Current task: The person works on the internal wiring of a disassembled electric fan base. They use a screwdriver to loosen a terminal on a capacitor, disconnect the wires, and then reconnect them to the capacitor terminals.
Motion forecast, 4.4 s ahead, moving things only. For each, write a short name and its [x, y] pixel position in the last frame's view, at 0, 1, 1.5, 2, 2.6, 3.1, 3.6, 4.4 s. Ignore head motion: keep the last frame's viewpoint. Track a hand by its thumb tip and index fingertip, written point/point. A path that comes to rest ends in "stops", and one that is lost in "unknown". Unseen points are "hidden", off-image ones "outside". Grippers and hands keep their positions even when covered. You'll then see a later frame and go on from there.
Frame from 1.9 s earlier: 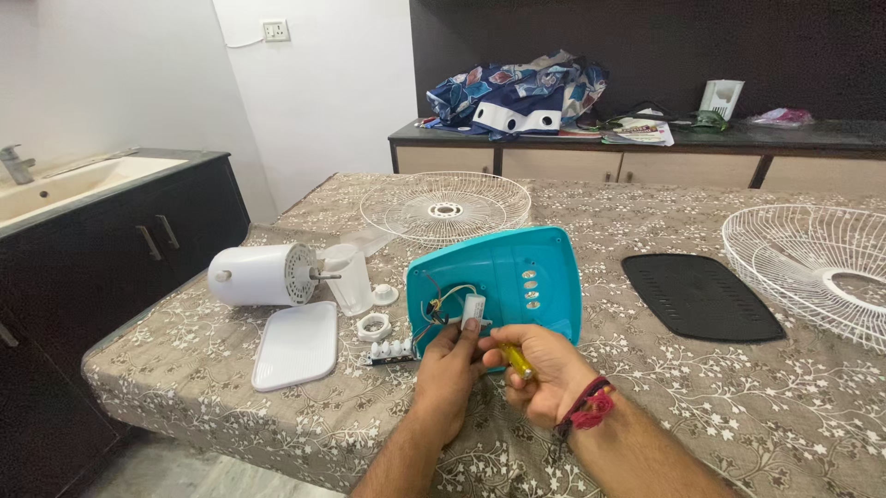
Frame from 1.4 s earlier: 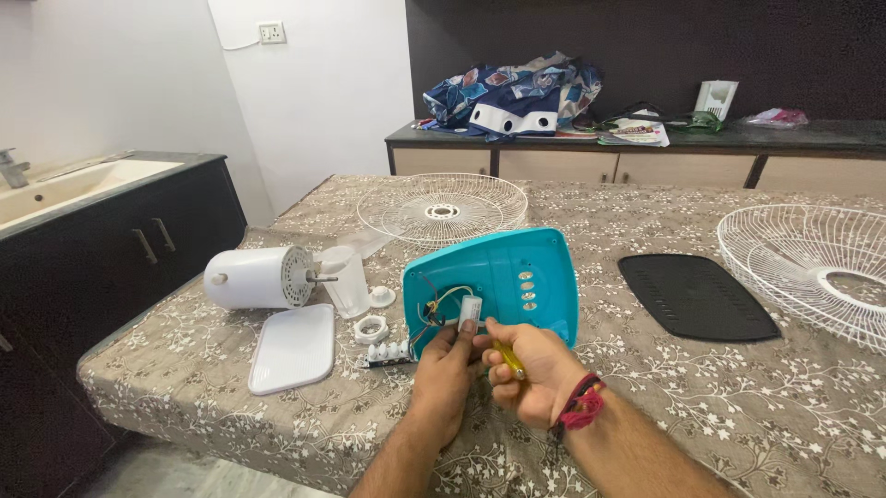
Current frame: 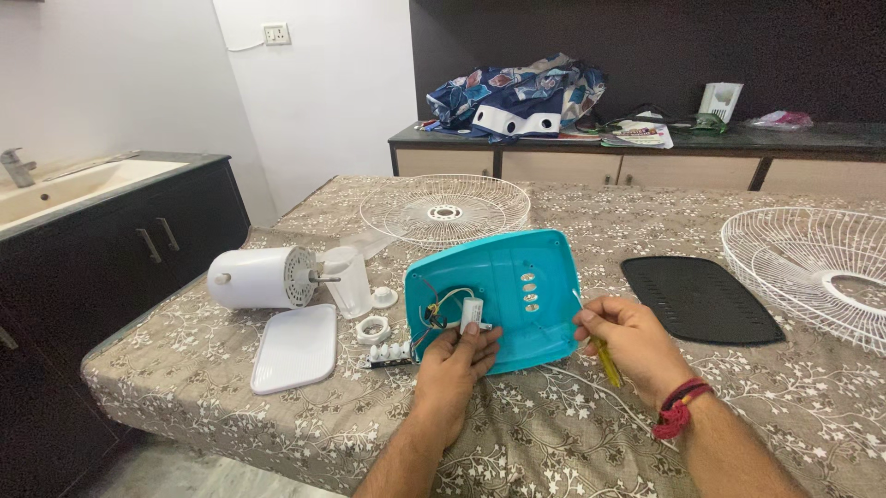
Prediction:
yellow screwdriver: [602, 351] [621, 363] stops
right hand: [584, 312]/[574, 322] [489, 335]/[493, 328] [489, 336]/[499, 336] [486, 334]/[498, 335] [491, 337]/[499, 334] [489, 335]/[498, 333] [491, 337]/[493, 330] [488, 336]/[498, 335]

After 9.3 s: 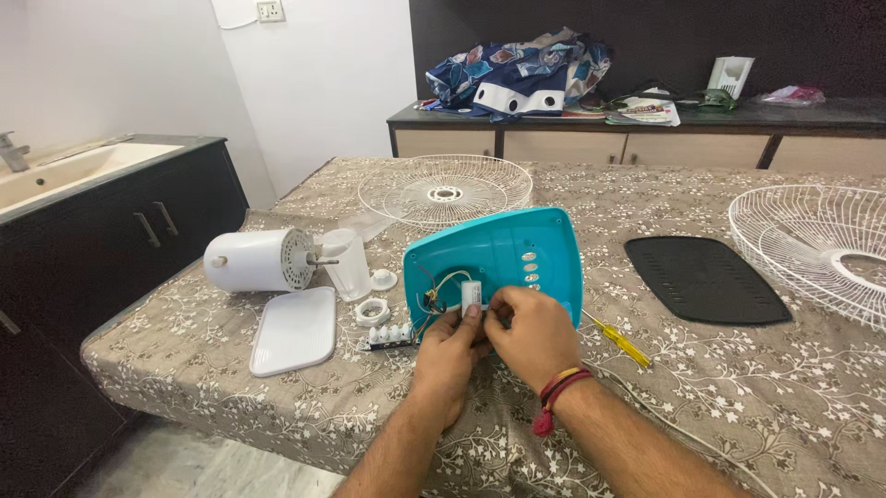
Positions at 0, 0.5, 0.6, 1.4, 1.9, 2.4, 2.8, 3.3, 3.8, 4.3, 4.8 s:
right hand: [490, 314]/[495, 311] [493, 320]/[498, 315] [493, 320]/[497, 312] [488, 310]/[494, 308] [494, 314]/[500, 312] [493, 319]/[496, 318] [492, 307]/[497, 305] [489, 313]/[498, 313] [508, 322]/[510, 319] [526, 317]/[529, 314] [529, 319]/[533, 313]

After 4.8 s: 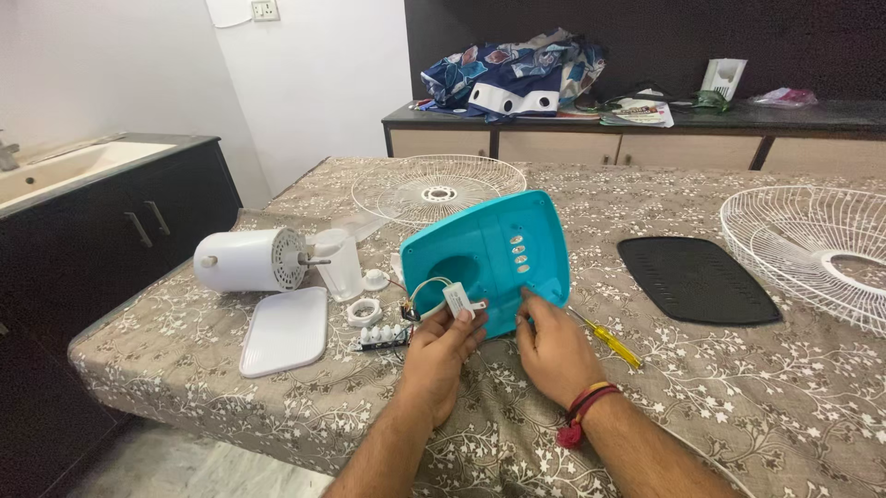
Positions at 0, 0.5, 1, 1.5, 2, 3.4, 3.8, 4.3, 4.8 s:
teal plastic fan base: [485, 263] [481, 262] [481, 262] [481, 262] [499, 256] stops
white capacitor with wiring harness: [458, 300] [463, 304] [478, 311] [490, 319] [538, 311] stops
left hand: [466, 311]/[471, 301] [472, 316]/[478, 308] [490, 327]/[481, 313] [499, 341]/[497, 325] [511, 348]/[508, 333] [429, 323]/[427, 283] [410, 323]/[411, 289] [405, 325]/[406, 289] [432, 304]/[428, 262]
right hand: [520, 320]/[525, 314] [519, 321]/[520, 316] [498, 345]/[502, 331] [497, 343]/[502, 293] [527, 307]/[535, 305] [531, 313]/[542, 298] [528, 310]/[541, 299] [528, 314]/[541, 300] [526, 315]/[532, 302]

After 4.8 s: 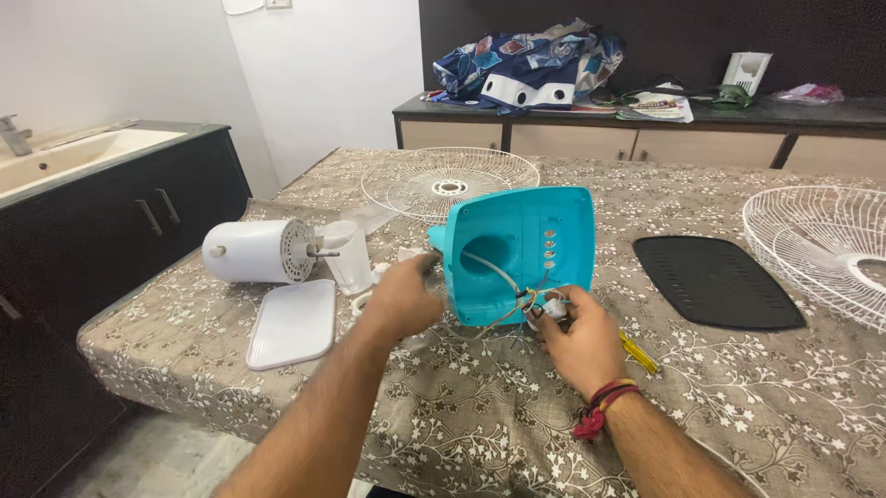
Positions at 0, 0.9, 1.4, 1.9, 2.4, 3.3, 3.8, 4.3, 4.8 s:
white capacitor with wiring harness: [555, 308] [577, 317] [611, 319] [679, 328] [681, 329] [698, 332] [681, 330] [683, 332] [691, 334]
left hand: [442, 301]/[439, 258] [469, 294]/[452, 272] [470, 299]/[452, 280] [468, 296]/[454, 278] [466, 308]/[431, 258] [501, 331]/[494, 334] [503, 327]/[500, 326] [502, 320]/[491, 330] [505, 320]/[480, 344]
right hand: [540, 315]/[546, 301] [591, 284]/[576, 293] [630, 295]/[633, 315] [568, 303]/[563, 289] [560, 306]/[553, 306] [632, 285]/[623, 274] [562, 321]/[555, 275] [533, 327]/[533, 322] [560, 316]/[546, 317]

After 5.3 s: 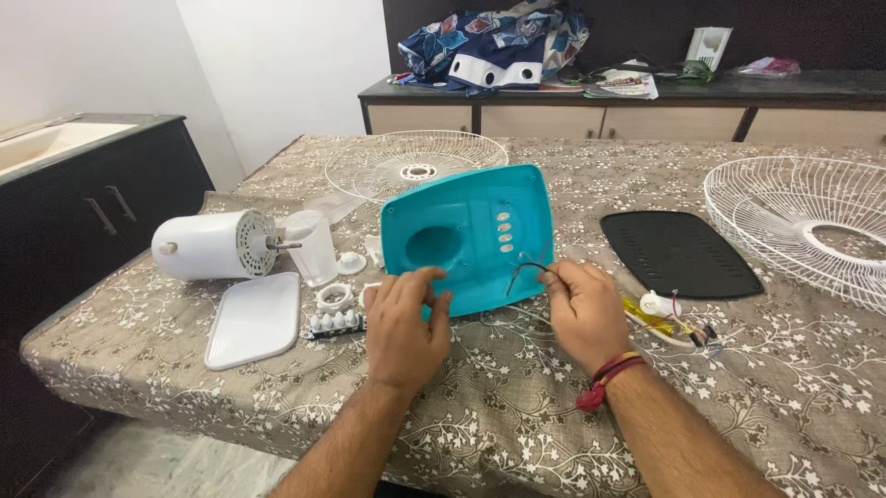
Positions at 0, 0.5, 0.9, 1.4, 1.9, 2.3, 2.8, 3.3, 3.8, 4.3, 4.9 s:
white capacitor with wiring harness: [659, 306] [650, 303] [655, 303] [652, 301] [647, 302] [649, 298] [650, 301] [650, 301] [661, 307] [660, 311] [673, 320]
left hand: [448, 293]/[444, 283] [491, 284]/[489, 302] [497, 298]/[505, 318] [501, 303]/[501, 329] [506, 322]/[506, 342] [511, 321]/[513, 339] [507, 318]/[514, 334] [455, 286]/[466, 295] [455, 287]/[443, 263] [500, 322]/[503, 315] [485, 310]/[493, 326]
right hand: [548, 278]/[544, 280] [502, 315]/[507, 319] [509, 307]/[504, 301] [528, 291]/[524, 293] [499, 310]/[494, 302] [522, 281]/[521, 301] [561, 263]/[538, 278] [495, 336]/[495, 321] [532, 311]/[517, 304] [522, 314]/[510, 309] [545, 290]/[542, 286]

